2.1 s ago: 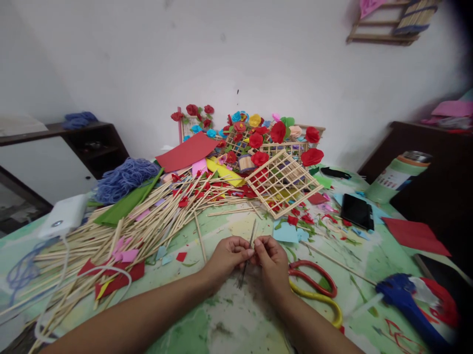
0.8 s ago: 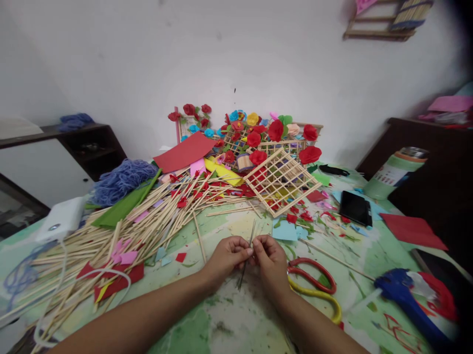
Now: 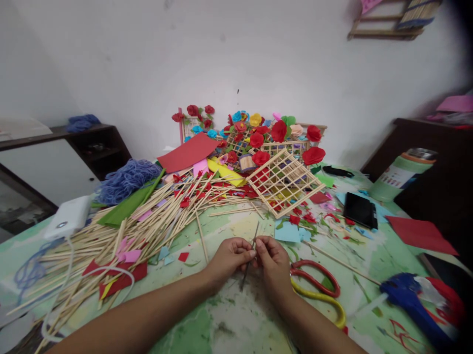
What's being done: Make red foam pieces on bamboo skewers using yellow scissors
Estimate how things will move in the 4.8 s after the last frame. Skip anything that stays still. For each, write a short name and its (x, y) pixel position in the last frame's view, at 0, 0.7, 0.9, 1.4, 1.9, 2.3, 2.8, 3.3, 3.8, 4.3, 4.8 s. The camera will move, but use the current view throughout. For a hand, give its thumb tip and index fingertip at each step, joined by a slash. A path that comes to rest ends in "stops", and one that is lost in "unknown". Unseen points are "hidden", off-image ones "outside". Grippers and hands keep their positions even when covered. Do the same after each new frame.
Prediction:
thin green stick: (250, 256) (251, 256) (250, 256) (250, 256) (267, 246) (269, 236) (270, 236) (263, 239) (260, 240) (258, 240) (263, 243)
left hand: (258, 252)/(252, 254) (259, 252)/(252, 255) (259, 252)/(253, 255) (260, 253)/(253, 257) (262, 258)/(257, 265) (259, 252)/(253, 259) (251, 237)/(259, 247) (257, 251)/(256, 260) (252, 251)/(255, 255) (252, 252)/(252, 261) (252, 250)/(251, 261)
right hand: (257, 240)/(255, 244) (257, 240)/(256, 247) (256, 241)/(254, 244) (254, 242)/(253, 248) (269, 234)/(268, 243) (279, 223)/(279, 234) (279, 219)/(280, 230) (272, 225)/(275, 235) (272, 225)/(275, 233) (263, 232)/(265, 237) (277, 232)/(275, 243)

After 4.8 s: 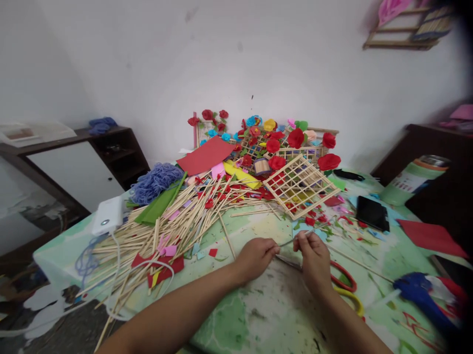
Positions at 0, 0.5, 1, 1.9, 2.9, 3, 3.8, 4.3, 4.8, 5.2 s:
thin green stick: (287, 243) (298, 235) (294, 234) (303, 230) (292, 237) (286, 238) stops
red foam petal: hidden hidden hidden (292, 231) (278, 212) stops
left hand: (278, 249)/(276, 258) (239, 198)/(240, 199) (238, 196)/(238, 198) (294, 228)/(289, 230) (283, 215)/(280, 215) (281, 213)/(278, 213) (284, 220)/(280, 214) stops
right hand: (301, 233)/(298, 243) (297, 238)/(289, 238) (294, 239)/(286, 240) (295, 235)/(293, 234) (293, 237)/(287, 242) (289, 239)/(285, 243) stops

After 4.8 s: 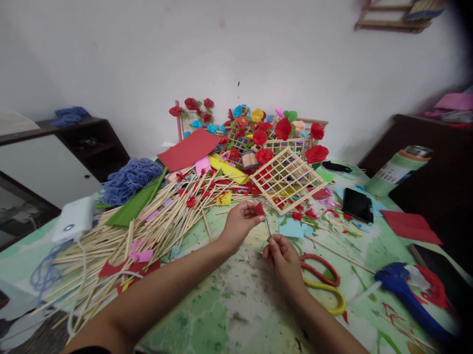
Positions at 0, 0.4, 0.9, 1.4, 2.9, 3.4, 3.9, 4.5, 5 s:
left hand: (267, 218)/(261, 210) (267, 219)/(262, 212) (268, 219)/(265, 216) (264, 212)/(263, 213) (265, 214)/(262, 216) (264, 217)/(261, 217) (263, 219)/(261, 213) (267, 219)/(265, 220) (266, 217)/(264, 219)

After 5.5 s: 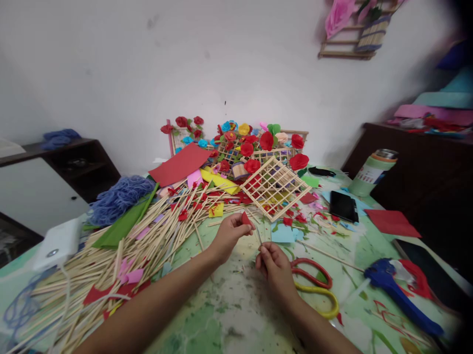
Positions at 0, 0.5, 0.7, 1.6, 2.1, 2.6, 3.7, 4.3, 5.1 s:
thin bamboo skewer: hidden hidden hidden (270, 237) (267, 239) (267, 240) (258, 247) stops
red foam petal: (245, 219) (247, 219) (250, 217) (252, 218) (250, 221) (255, 224) (257, 223) (249, 216) (253, 220)
left hand: (252, 227)/(253, 227) (257, 225)/(253, 229) (258, 226)/(252, 230) (256, 225)/(248, 221) (258, 229)/(253, 226) (258, 230)/(257, 234) (260, 233)/(257, 233) (254, 224)/(251, 227) (258, 228)/(256, 232)

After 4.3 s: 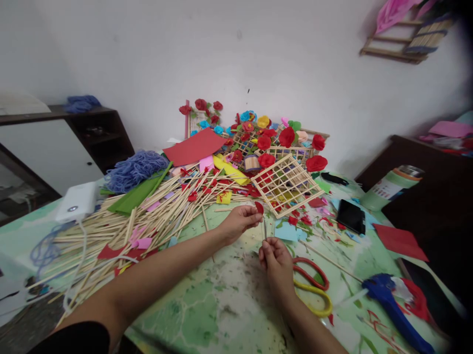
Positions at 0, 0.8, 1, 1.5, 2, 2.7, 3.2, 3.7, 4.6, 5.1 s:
thin green stick: (265, 236) (265, 237) (265, 237) (267, 235) (258, 226) hidden hidden hidden hidden hidden
thin bamboo skewer: (262, 234) (263, 237) (262, 237) (256, 229) (245, 243) (239, 232) (241, 233) (240, 234) (240, 240) (241, 241)
red foam petal: (259, 207) (263, 212) (263, 213) (252, 203) (245, 211) (239, 206) (247, 217) (247, 217) (251, 227) (252, 228)
small yellow foam scrap: (224, 198) (224, 198) (224, 198) (224, 198) (224, 198) (224, 198) (224, 210) (223, 218) stops
left hand: (264, 216)/(259, 219) (267, 220)/(264, 224) (267, 221)/(264, 224) (257, 209)/(254, 214) (248, 215)/(245, 219) (240, 209)/(237, 212) (245, 221)/(244, 223) (245, 221)/(243, 224) (249, 230)/(246, 235) (249, 232)/(247, 236)
right hand: (263, 241)/(264, 244) (263, 240)/(264, 244) (264, 240)/(264, 244) (266, 239)/(267, 243) (268, 233)/(264, 235) (232, 201)/(232, 192) (230, 201)/(231, 194) (230, 210)/(230, 196) unknown

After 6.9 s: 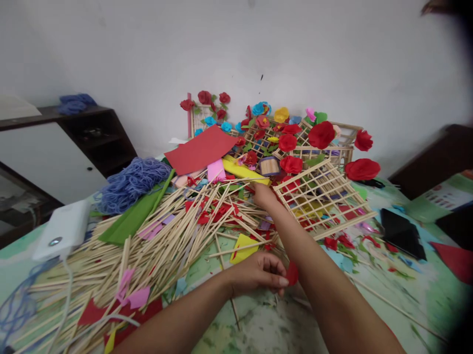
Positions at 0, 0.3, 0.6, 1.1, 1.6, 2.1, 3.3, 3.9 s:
thin bamboo skewer: (276, 296) (276, 296) (276, 297) (276, 295) (274, 296) (274, 297) (279, 318) (283, 308)
red foam scrap: hidden hidden hidden hidden hidden (255, 195) (260, 235) (260, 235)
right hand: (253, 196)/(250, 189) (238, 199)/(242, 193) (238, 215)/(236, 205) (240, 189)/(237, 188) (240, 182)/(244, 186) (257, 191)/(260, 199) (287, 294)/(285, 300) (282, 302)/(280, 312)

